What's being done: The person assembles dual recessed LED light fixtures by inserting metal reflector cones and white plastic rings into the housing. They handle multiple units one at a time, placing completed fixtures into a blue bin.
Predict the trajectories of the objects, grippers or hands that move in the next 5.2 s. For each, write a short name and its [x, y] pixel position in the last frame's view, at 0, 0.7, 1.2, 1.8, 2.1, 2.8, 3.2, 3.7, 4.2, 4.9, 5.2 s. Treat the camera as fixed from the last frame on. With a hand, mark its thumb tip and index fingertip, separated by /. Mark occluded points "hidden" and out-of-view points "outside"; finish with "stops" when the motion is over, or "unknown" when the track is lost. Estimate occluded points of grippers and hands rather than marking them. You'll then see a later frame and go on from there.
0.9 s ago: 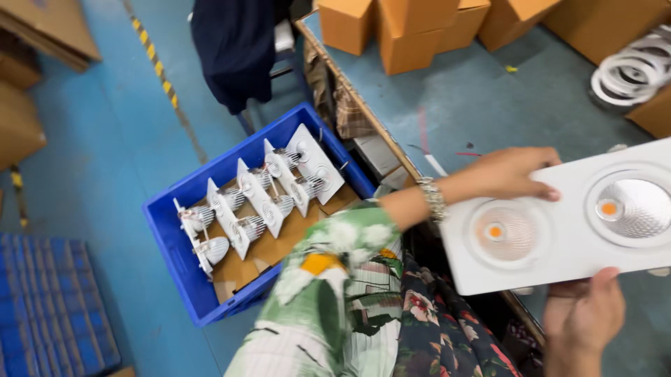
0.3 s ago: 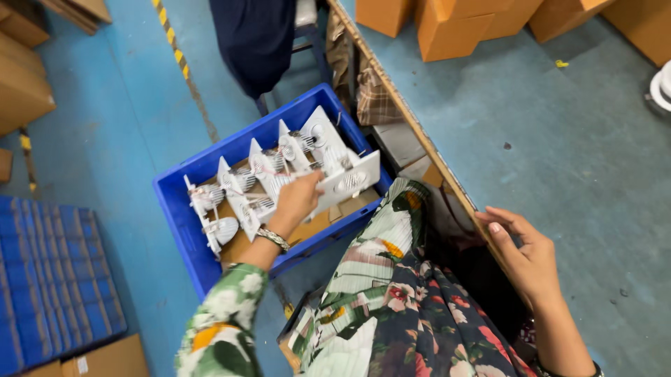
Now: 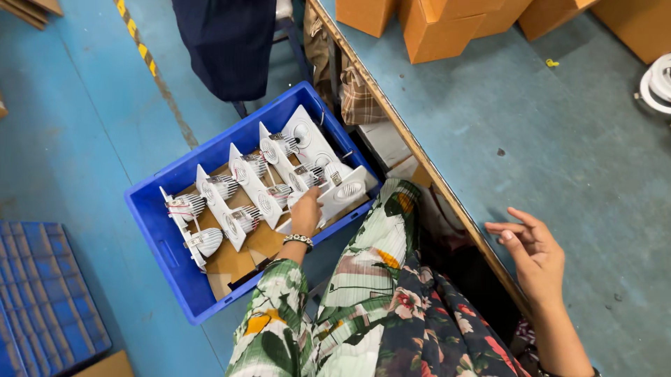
white dual LED light fixture: [330, 199] [333, 208] [326, 212] [323, 210] [323, 211] [334, 212] stops
white dual LED light fixture: hidden hidden hidden hidden hidden outside outside outside outside [616, 341] [632, 357]
left hand: [320, 199]/[322, 190] [333, 211]/[338, 199] [321, 211]/[328, 199] [334, 217]/[325, 193] [305, 209]/[288, 195] [301, 223]/[293, 212] [322, 196]/[315, 182] [381, 219]/[384, 213] [379, 233]/[382, 228] [638, 143]/outside [625, 114]/[638, 105]
right hand: [506, 233]/[510, 210] [517, 248]/[517, 230] [517, 249]/[517, 232] [509, 246]/[509, 230] [503, 236]/[500, 224] [496, 237]/[492, 226] outside outside outside outside outside

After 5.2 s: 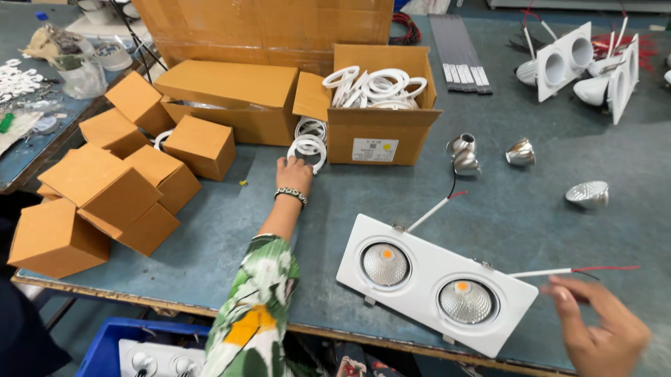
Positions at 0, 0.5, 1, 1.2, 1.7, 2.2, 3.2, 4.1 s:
white dual LED light fixture: [432, 284] [429, 280] [423, 286] [429, 284] [434, 277] [437, 276] [427, 261] [436, 226]
white plastic ring: [306, 156] [291, 154] [278, 168] [244, 183] [279, 202] stops
white plastic ring: [308, 148] [307, 151] [289, 169] [270, 190] [283, 236] [281, 245] [283, 258] [311, 278]
left hand: [311, 167]/[312, 159] [318, 192]/[302, 155] [288, 181]/[288, 175] [274, 198]/[272, 195] [282, 228]/[278, 210] [256, 262]/[275, 249] [287, 293]/[278, 240] [310, 301]/[310, 243]
right hand: [542, 285]/[548, 280] [434, 259]/[446, 253] [430, 265]/[444, 261] [435, 263]/[449, 259] [442, 256]/[453, 254] [444, 253]/[454, 251] [474, 244]/[486, 226] [456, 246]/[449, 241]

